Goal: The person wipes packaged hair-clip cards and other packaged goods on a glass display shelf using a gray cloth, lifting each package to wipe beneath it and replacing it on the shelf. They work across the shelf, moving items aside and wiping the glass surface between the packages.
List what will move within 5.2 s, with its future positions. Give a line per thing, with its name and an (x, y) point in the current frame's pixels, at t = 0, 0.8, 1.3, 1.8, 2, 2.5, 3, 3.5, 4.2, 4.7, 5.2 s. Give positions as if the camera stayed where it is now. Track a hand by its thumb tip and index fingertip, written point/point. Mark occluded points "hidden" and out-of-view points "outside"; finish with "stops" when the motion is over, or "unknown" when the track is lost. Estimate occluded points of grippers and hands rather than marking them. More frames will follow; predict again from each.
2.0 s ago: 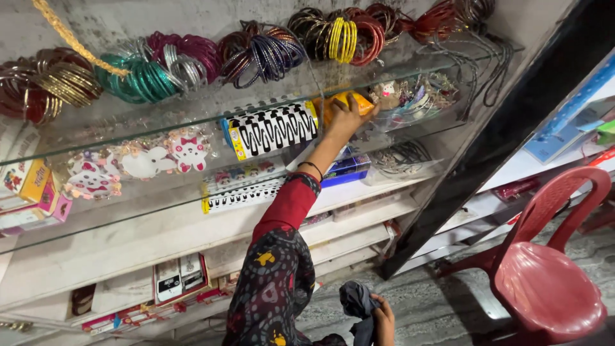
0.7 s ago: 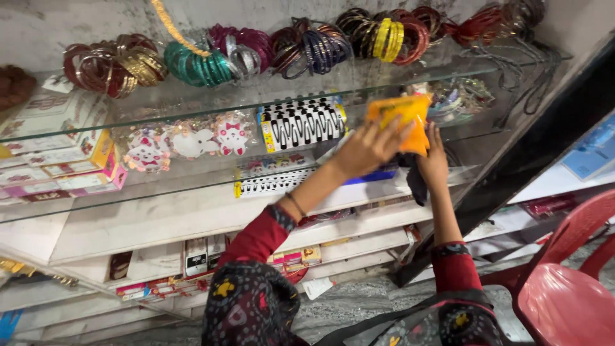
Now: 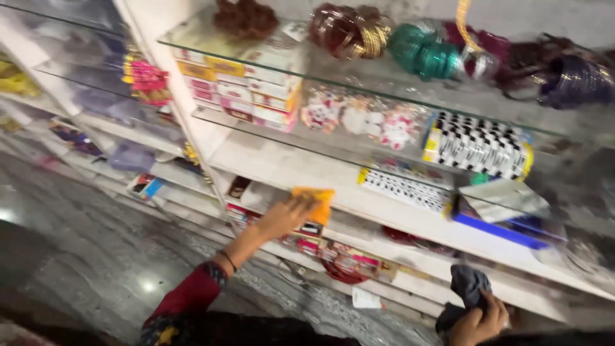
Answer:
orange packet: (313, 204) (246, 158) (250, 154) (246, 143) stops
gray cloth: (465, 293) (412, 291) (408, 299) (419, 332) (424, 341) outside outside (437, 345) (534, 236) (471, 273) (295, 316)
clear bag of hairbands: outside outside outside outside outside outside outside outside outside outside (380, 254)
left hand: (303, 218)/(316, 199) (242, 166)/(249, 152) (248, 170)/(255, 148) (339, 237)/(350, 223) (404, 313)/(418, 288) (433, 317)/(438, 307) (409, 327)/(408, 316) (452, 284)/(451, 309) (605, 191)/(572, 186) (531, 239)/(524, 224) (321, 267)/(324, 245)
right hand: (480, 307)/(484, 292) (426, 305)/(428, 290) (420, 313)/(427, 297) (451, 340)/(450, 328) (454, 338)/(450, 328) outside outside outside outside outside (428, 298)/(439, 289)

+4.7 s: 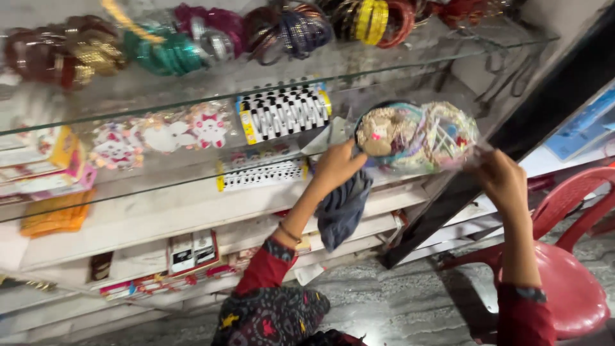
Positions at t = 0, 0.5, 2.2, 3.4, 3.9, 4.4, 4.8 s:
gray cloth: (342, 207) (223, 343) (310, 276) (460, 147) (395, 244) (386, 257) (351, 256)
clear bag of hairbands: (416, 136) (269, 237) (132, 197) stops
packaged card of colorful hair clips: (261, 158) (261, 158) (261, 158) (261, 158) (255, 155) (257, 156) (268, 212)
left hand: (365, 156)/(358, 145) (224, 283)/(219, 260) (313, 235)/(321, 230) (281, 230)/(278, 220) (249, 175)/(234, 150) (231, 163)/(232, 158) (246, 209)/(250, 203)
right hand: (471, 168)/(479, 159) (324, 246)/(328, 234) unknown

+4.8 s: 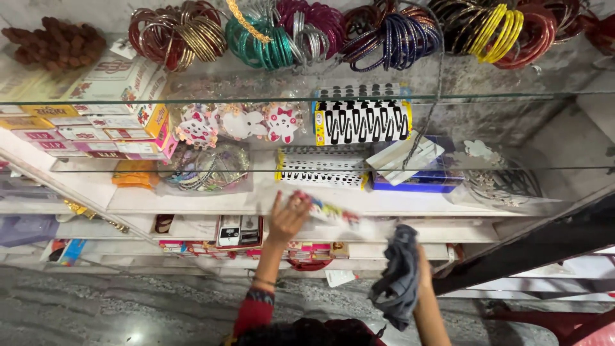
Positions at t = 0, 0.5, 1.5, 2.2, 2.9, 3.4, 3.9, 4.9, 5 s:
gray cloth: (397, 277) (382, 271) (440, 342) (475, 332) (489, 286) (521, 155) (453, 171) (444, 197) (457, 193)
packaged card of colorful hair clips: (329, 210) (375, 268) (443, 169) (471, 160) (458, 162) (498, 159) (513, 150) stops
left hand: (305, 201)/(310, 196) (341, 220)/(352, 217) (413, 165)/(429, 140) (429, 166)/(447, 142) (421, 151)/(428, 137) (418, 146)/(422, 132) (420, 145)/(425, 132) (428, 144)/(432, 134) (430, 145)/(433, 134)
right hand: (419, 243)/(399, 241) (377, 243)/(366, 235) outside (493, 344)/(513, 316) (503, 279)/(497, 246) (537, 141)/(548, 110) (457, 190)/(451, 168) (444, 208)/(429, 197) (458, 189)/(443, 178)

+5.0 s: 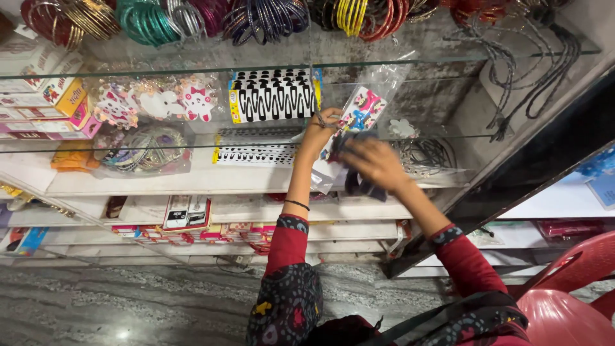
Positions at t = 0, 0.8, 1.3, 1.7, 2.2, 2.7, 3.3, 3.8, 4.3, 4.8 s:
gray cloth: (357, 168) (371, 133) (357, 135) (352, 180) (361, 183) (355, 130) (364, 247) (362, 205) (364, 184) (420, 149)
packaged card of colorful hair clips: (356, 120) (348, 142) (349, 126) (352, 120) (349, 122) (340, 144) (343, 128) (372, 142) (378, 127) (377, 123)
left hand: (343, 124)/(346, 114) (342, 128)/(345, 118) (335, 125)/(336, 112) (339, 125)/(338, 117) (338, 126)/(335, 118) (338, 128)/(336, 120) (333, 124)/(326, 97) (365, 156)/(366, 132) (326, 118)/(345, 116) (333, 124)/(342, 116)
right hand: (360, 165)/(342, 154) (372, 127)/(355, 110) (357, 144)/(345, 131) (356, 180)/(339, 172) (367, 175)/(352, 168) (354, 135)/(338, 115) (363, 214)/(356, 177) (372, 189)/(367, 144) (375, 168)/(370, 139) (441, 143)/(458, 118)

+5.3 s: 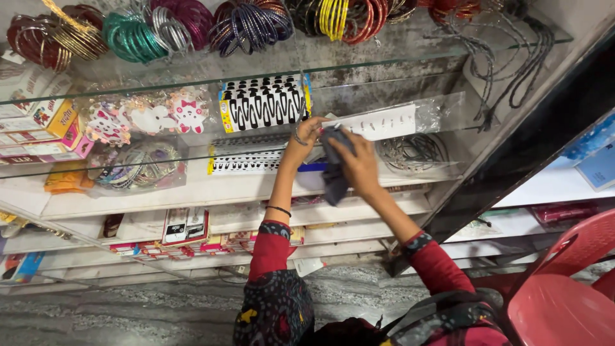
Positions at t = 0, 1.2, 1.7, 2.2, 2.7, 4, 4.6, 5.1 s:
gray cloth: (335, 163) (385, 134) (403, 140) (331, 162) (417, 124) (420, 214) (426, 206) (423, 201)
packaged card of colorful hair clips: (373, 124) (364, 126) (364, 125) (371, 125) (367, 124) (380, 158) (392, 177) (381, 188)
left hand: (320, 130)/(330, 122) (325, 131)/(331, 125) (320, 130)/(327, 122) (319, 130)/(326, 124) (323, 129)/(327, 123) (334, 162)/(339, 153) (343, 206)/(348, 188) (329, 222)/(337, 214)
right hand: (348, 156)/(335, 137) (391, 139)/(383, 112) (406, 143)/(396, 120) (328, 158)/(317, 144) (420, 135)/(412, 106) (453, 177)/(441, 163) (444, 161)/(437, 159) (428, 156)/(423, 157)

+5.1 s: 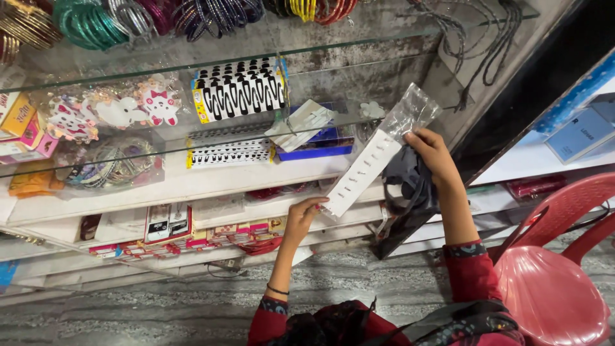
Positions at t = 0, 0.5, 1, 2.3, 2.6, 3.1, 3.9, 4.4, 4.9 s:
gray cloth: (407, 180) (404, 200) (409, 205) (442, 236) (436, 234) (413, 238) (384, 257) (371, 259) (369, 254)
packaged card of colorful hair clips: (367, 171) (363, 180) (382, 209) (375, 60) (369, 58) (354, 61) stops
left hand: (318, 207)/(326, 199) (330, 210)/(323, 185) (362, 243)/(376, 201) (358, 62)/(368, 30) (359, 67)/(367, 29) (338, 172)/(341, 168) (237, 130)/(234, 120) (235, 129)/(232, 118) (235, 133)/(227, 117)
right hand: (410, 135)/(405, 137) (398, 163)/(397, 157) (420, 178)/(412, 172) (467, 205)/(462, 202) (463, 204)/(457, 201) (435, 207)/(431, 204) (400, 226)/(396, 223) (390, 228)/(387, 226) (385, 225)/(381, 224)

